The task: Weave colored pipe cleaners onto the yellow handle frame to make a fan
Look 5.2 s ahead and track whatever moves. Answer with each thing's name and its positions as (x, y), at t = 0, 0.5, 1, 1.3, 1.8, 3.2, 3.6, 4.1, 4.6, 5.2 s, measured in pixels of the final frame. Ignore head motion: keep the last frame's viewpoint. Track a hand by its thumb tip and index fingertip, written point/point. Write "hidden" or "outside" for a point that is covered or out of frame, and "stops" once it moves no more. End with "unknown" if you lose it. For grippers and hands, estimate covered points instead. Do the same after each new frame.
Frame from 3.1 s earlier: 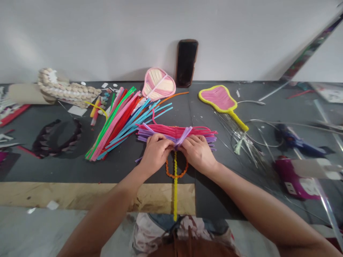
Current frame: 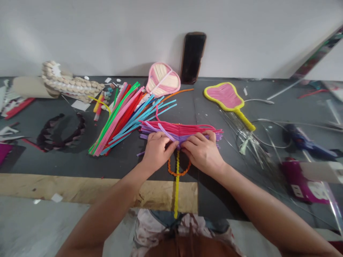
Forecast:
light purple pipe cleaner: (176, 141) (181, 144) (187, 149) (187, 146) (184, 147) (178, 140) (179, 144) (178, 141) (175, 144) (176, 146)
left hand: (177, 142)/(172, 146) (177, 144)/(177, 145) (176, 148)/(180, 142) (182, 149)/(182, 140) (185, 144)/(186, 143) (175, 145)/(181, 137) (179, 152)/(181, 144) (178, 144)/(179, 144) (175, 146)/(176, 146) (168, 164)/(174, 152)
right hand: (183, 145)/(184, 148) (186, 146)/(185, 147) (188, 143)/(186, 146) (187, 141)/(186, 144) (185, 142)/(186, 146) (185, 140)/(184, 141) (185, 145)/(184, 145) (185, 144)/(185, 147) (190, 145)/(183, 148) (188, 147)/(182, 149)

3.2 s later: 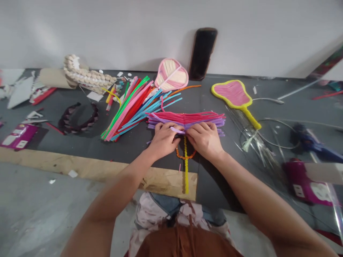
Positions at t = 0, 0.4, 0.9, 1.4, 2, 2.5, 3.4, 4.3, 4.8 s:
left hand: (178, 137)/(184, 130) (181, 144)/(183, 137) (181, 136)/(181, 137) (178, 138)/(178, 138) (170, 148)/(175, 135) (188, 160)/(182, 139) (188, 159)/(184, 139) (188, 160)/(184, 140) (184, 157)/(182, 139)
right hand: (188, 133)/(187, 134) (188, 137)/(187, 138) (188, 136)/(187, 139) (192, 137)/(185, 140) (190, 139)/(184, 141) (193, 139)/(186, 140) (209, 130)/(202, 131) (188, 135)/(185, 123) (190, 135)/(189, 122)

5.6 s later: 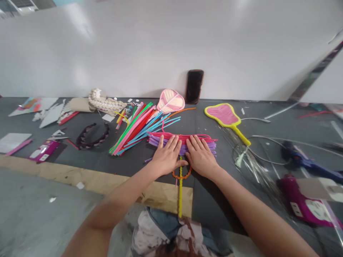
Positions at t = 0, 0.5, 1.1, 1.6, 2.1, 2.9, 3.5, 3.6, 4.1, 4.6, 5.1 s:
bunch of multicolored pipe cleaners: (139, 126) (139, 126) (139, 123) (132, 131) (140, 123) (136, 123) (131, 126) stops
left hand: (187, 161)/(182, 142) (187, 162)/(179, 141) (131, 137)/(128, 126) (157, 154)/(164, 147) (141, 138)/(140, 131) (134, 136)/(135, 124) (184, 154)/(180, 140) (183, 155)/(179, 140) (184, 155)/(180, 140) (184, 155)/(181, 140) (178, 148)/(178, 137)
right hand: (187, 152)/(187, 140) (187, 152)/(186, 141) (196, 148)/(187, 140) (197, 149)/(188, 143) (196, 150)/(185, 146) (203, 145)/(192, 138) (189, 152)/(190, 140) (189, 152)/(190, 140) (189, 150)/(190, 138) (181, 147)/(183, 135) (183, 147)/(184, 136)

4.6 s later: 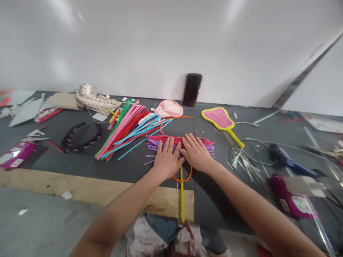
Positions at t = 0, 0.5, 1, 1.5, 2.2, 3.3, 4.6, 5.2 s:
red pipe cleaner: hidden hidden hidden hidden hidden (127, 110) (130, 125) (119, 120)
left hand: (183, 157)/(179, 142) (178, 150)/(177, 139) (179, 153)/(176, 140) (178, 154)/(176, 140) (179, 153)/(178, 140) (122, 128)/(123, 129) (131, 136)/(127, 136) (116, 137)/(117, 138)
right hand: (181, 149)/(182, 137) (182, 149)/(183, 138) (182, 151)/(183, 138) (183, 154)/(183, 139) (183, 154)/(182, 140) (209, 153)/(202, 149) stops

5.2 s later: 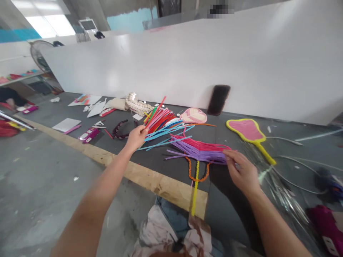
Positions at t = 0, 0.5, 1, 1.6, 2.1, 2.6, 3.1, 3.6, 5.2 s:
pink pipe cleaner: hidden hidden hidden (167, 131) (167, 128) (149, 98) hidden hidden hidden
left hand: (148, 130)/(149, 132) (155, 135)/(154, 138) (151, 132)/(151, 128) (155, 129)/(154, 130) (154, 131)/(155, 133) (144, 110)/(144, 107) (183, 155)/(182, 153) (201, 183)/(196, 171) (197, 178)/(195, 177)
right hand: (227, 157)/(221, 153) (227, 157)/(220, 153) (226, 158)/(219, 154) (227, 157)/(221, 153) (227, 157)/(221, 153) (228, 155)/(220, 151) (234, 154)/(229, 148) (232, 156)/(225, 150) unknown

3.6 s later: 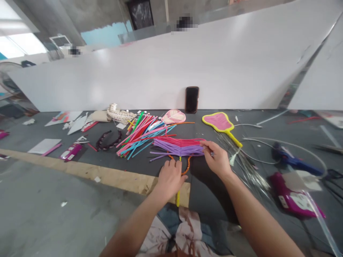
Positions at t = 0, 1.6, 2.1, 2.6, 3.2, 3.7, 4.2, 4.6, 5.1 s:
red and purple pipe cleaner fan with yellow handle: (180, 152) (178, 151) (179, 151) (177, 143) (163, 123) (166, 127) (172, 152) stops
left hand: (185, 177)/(179, 168) (181, 173)/(180, 174) (182, 173)/(181, 172) (175, 165)/(174, 168) (133, 139)/(136, 144) (129, 127)/(140, 136) (167, 151)/(173, 147) stops

